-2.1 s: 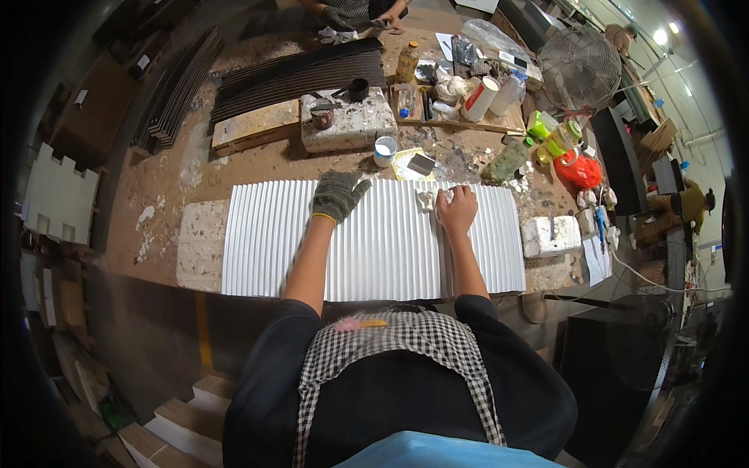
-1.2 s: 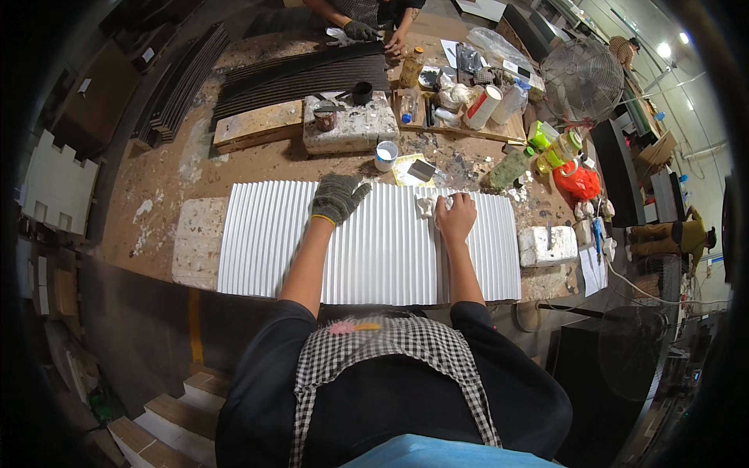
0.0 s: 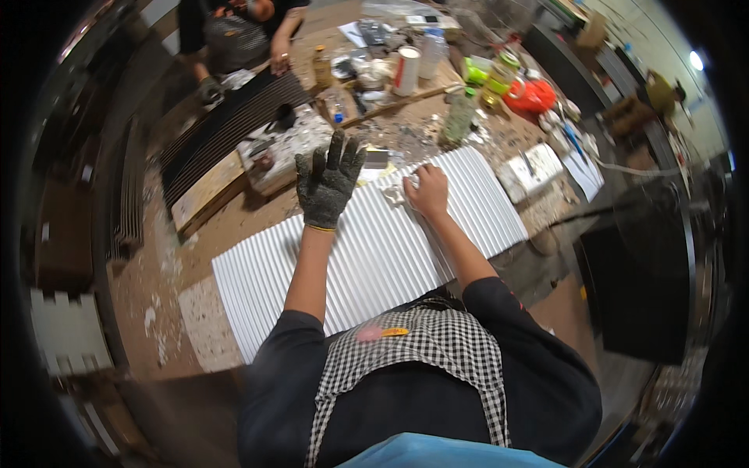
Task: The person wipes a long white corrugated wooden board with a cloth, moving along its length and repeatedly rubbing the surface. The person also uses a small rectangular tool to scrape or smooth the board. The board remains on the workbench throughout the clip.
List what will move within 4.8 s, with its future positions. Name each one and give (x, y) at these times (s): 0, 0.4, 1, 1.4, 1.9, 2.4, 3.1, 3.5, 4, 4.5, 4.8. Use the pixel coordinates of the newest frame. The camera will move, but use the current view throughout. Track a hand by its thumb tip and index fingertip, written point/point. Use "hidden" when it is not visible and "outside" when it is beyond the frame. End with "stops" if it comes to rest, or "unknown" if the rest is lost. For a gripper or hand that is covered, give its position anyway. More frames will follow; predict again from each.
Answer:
white cloth rag: (399, 193) (396, 192) (503, 275) (465, 231) (463, 226) (473, 204) (475, 208) (479, 215) (483, 223) (463, 186) (505, 343)
left hand: (298, 160)/(315, 151) (366, 188)/(367, 180) (371, 187)/(366, 183) (369, 184)/(364, 183) (382, 175)/(373, 171) (434, 153)/(427, 155) (436, 156)/(434, 150) (431, 154)/(435, 146) (433, 156)/(439, 147) (434, 156)/(435, 142) (385, 247)/(383, 227)
right hand: (405, 179)/(416, 175) (402, 179)/(413, 174) (498, 255)/(493, 253) (460, 236)/(470, 214) (467, 229)/(469, 218) (472, 206)/(478, 197) (475, 210)/(484, 203) (441, 137)/(441, 132) (481, 226)/(490, 219) (454, 183)/(463, 178) (502, 336)/(496, 333)

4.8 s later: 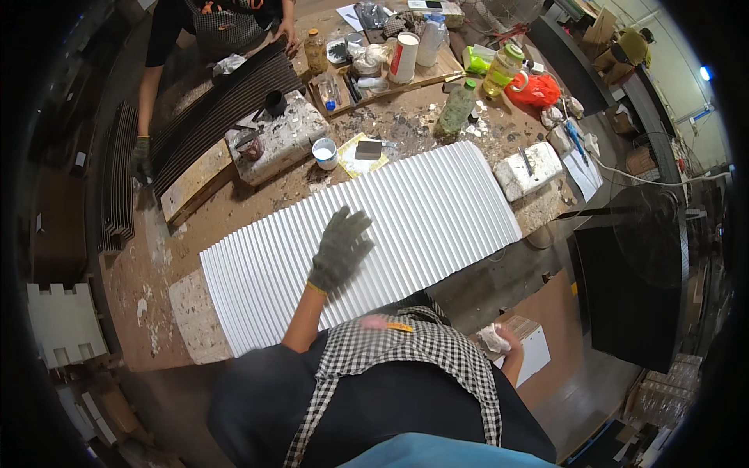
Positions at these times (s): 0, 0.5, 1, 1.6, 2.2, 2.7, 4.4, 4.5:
white cloth rag: (493, 342) (474, 331) (389, 264) (377, 251) (370, 252) (372, 249) (382, 238) (382, 237)
left hand: (373, 244)/(372, 224) (400, 284)/(400, 249) (381, 250)/(381, 229) (361, 249)/(346, 236) (351, 250)/(338, 236) (353, 249)/(339, 235) (375, 244)/(357, 228) (376, 243)/(357, 228)
right hand: (490, 335)/(484, 331) (479, 332)/(485, 332) (381, 252)/(382, 234) (607, 336)/(588, 355) (650, 283)/(639, 301) (656, 297)/(635, 314) (385, 244)/(376, 211) (385, 244)/(377, 212)

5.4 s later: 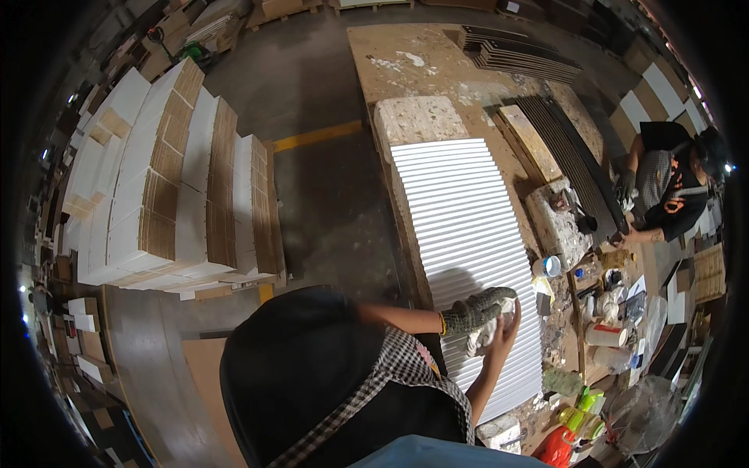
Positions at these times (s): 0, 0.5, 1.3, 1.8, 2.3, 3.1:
white cloth rag: (485, 330) (506, 362) (525, 368) (517, 333) (549, 320) (552, 346)
left hand: (502, 311)/(513, 295) (487, 339)/(507, 327) (485, 359)/(509, 350) (484, 352)/(498, 341) (476, 348)/(493, 328) (478, 343)/(501, 317)
right hand: (496, 316)/(512, 301) (507, 346)/(523, 342) (536, 347)/(538, 347) (505, 339)/(519, 331) (560, 310)/(564, 302) (538, 355)/(557, 347)

